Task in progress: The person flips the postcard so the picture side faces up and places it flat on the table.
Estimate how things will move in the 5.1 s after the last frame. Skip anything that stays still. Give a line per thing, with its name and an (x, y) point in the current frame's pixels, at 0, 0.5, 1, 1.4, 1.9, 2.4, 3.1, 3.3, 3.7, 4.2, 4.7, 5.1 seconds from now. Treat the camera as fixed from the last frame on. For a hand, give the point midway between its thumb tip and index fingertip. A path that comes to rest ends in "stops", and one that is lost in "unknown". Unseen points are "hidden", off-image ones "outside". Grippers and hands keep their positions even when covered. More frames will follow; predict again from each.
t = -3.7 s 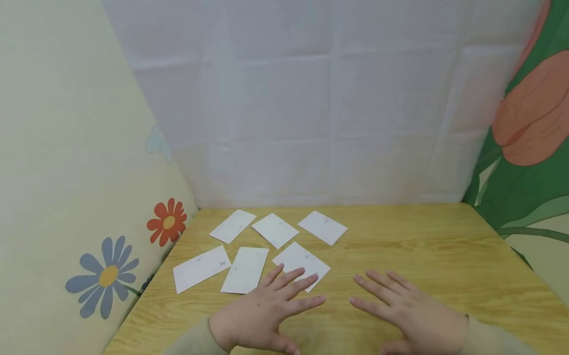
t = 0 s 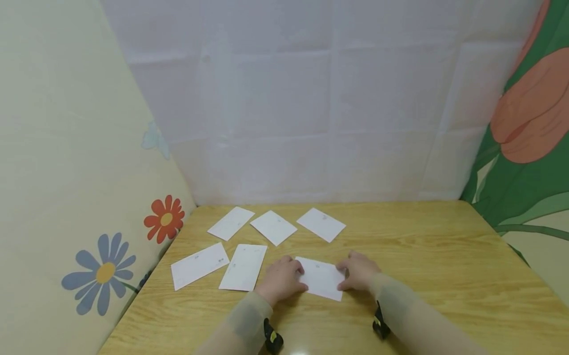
white postcard with black calligraphy: (319, 278) (326, 285) (329, 293) (334, 296) (336, 301) (336, 300) (336, 298) (336, 297) (336, 297) (335, 293) (335, 286) (335, 278)
left hand: (287, 279) (293, 286) (293, 282) (294, 286) (297, 290) (298, 289) (294, 282) (293, 280) (293, 280) (293, 275) (292, 268) (291, 263)
right hand: (317, 276) (324, 281) (330, 284) (335, 287) (338, 291) (338, 290) (338, 282) (338, 281) (339, 280) (338, 276) (339, 269) (339, 264)

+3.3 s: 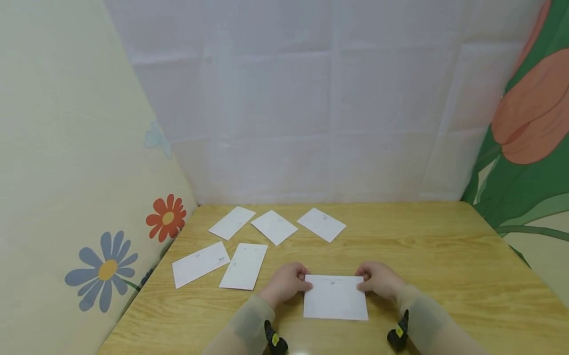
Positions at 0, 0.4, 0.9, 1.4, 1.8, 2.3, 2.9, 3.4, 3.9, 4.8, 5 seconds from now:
white postcard with black calligraphy: (335, 297) (335, 297) (334, 292) (335, 286) (334, 278) (333, 271) (332, 276) (331, 281) (331, 287) stops
left hand: (293, 279) (293, 279) (292, 274) (292, 267) (291, 262) (289, 263) (287, 276) (289, 289) (289, 298) stops
right hand: (338, 280) (338, 280) (337, 276) (338, 268) (338, 263) (339, 264) (341, 276) (342, 291) (340, 302) (341, 306) (341, 307)

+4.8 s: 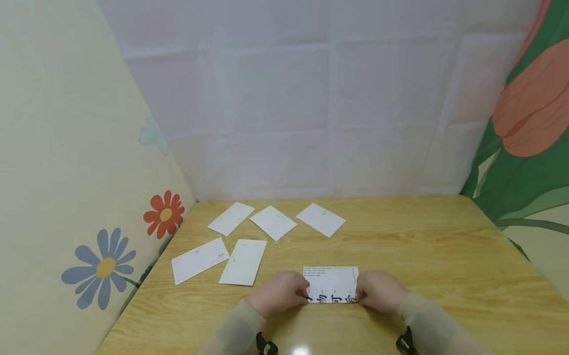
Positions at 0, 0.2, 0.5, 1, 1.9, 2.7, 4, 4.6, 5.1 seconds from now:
white postcard with black calligraphy: (331, 284) (331, 284) (331, 284) (332, 284) (335, 283) (365, 270) (398, 253) (404, 250) (413, 245)
red postcard with white back: (321, 220) (321, 220) (321, 220) (321, 220) (321, 220) (321, 220) (321, 220) (321, 221) (326, 231)
left hand: (289, 298) (290, 297) (290, 296) (290, 296) (293, 295) (301, 276) (323, 247) (320, 245) (327, 258)
right hand: (341, 301) (341, 302) (339, 301) (326, 300) (322, 300) (355, 285) (388, 268) (392, 264) (399, 258)

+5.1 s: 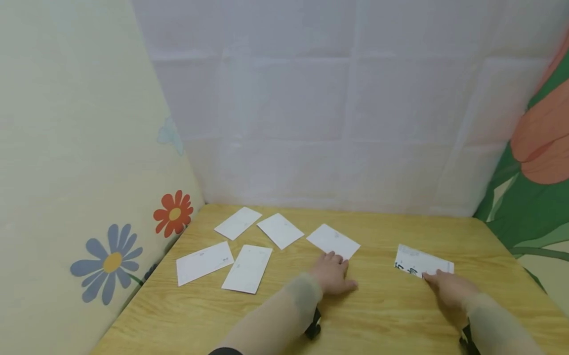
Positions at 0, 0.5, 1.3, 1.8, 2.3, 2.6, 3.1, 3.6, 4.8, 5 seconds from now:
red postcard with white back: (333, 243) (331, 261) (329, 278) (330, 296) (332, 305) stops
left hand: (333, 270) (340, 288) (339, 307) (342, 330) (342, 342) (343, 342) (339, 334) (318, 306) (295, 290) (294, 291)
right hand: (407, 276) (412, 273) (416, 274) (417, 273) (418, 273) (412, 270) (376, 275) (356, 286) (334, 293) (333, 294)

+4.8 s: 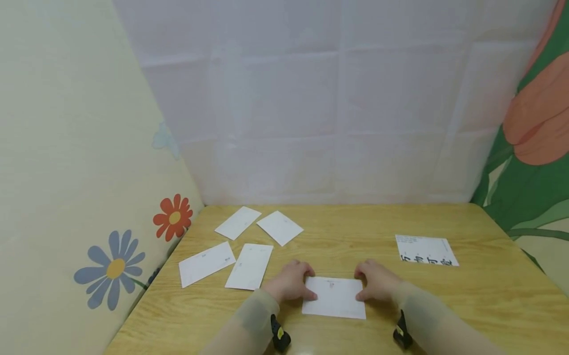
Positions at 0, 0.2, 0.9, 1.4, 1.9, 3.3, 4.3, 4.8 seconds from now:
red postcard with white back: (333, 298) (334, 298) (333, 297) (334, 298) (333, 297) (334, 293) (333, 275) (333, 268)
left hand: (297, 285) (297, 286) (297, 286) (297, 286) (297, 286) (295, 275) (293, 259) (293, 253)
right hand: (336, 286) (336, 287) (335, 287) (336, 287) (335, 286) (336, 277) (335, 259) (336, 253)

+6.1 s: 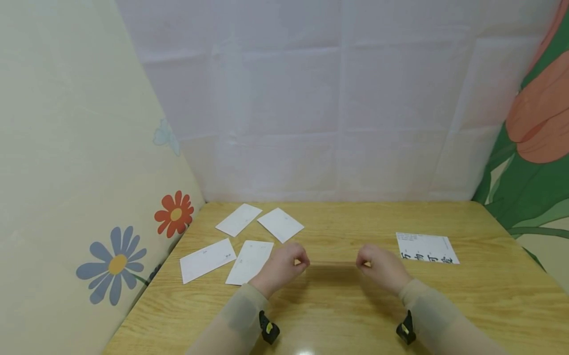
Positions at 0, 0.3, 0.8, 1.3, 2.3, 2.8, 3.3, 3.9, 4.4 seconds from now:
red postcard with white back: (333, 263) (334, 268) (334, 273) (334, 277) (337, 276) (342, 265) (351, 253) (360, 238) (365, 227)
left hand: (289, 262) (290, 268) (292, 278) (291, 288) (297, 289) (307, 282) (314, 281) (310, 278) (295, 277)
right hand: (339, 266) (340, 270) (340, 280) (340, 292) (339, 293) (340, 285) (347, 269) (354, 252) (357, 240)

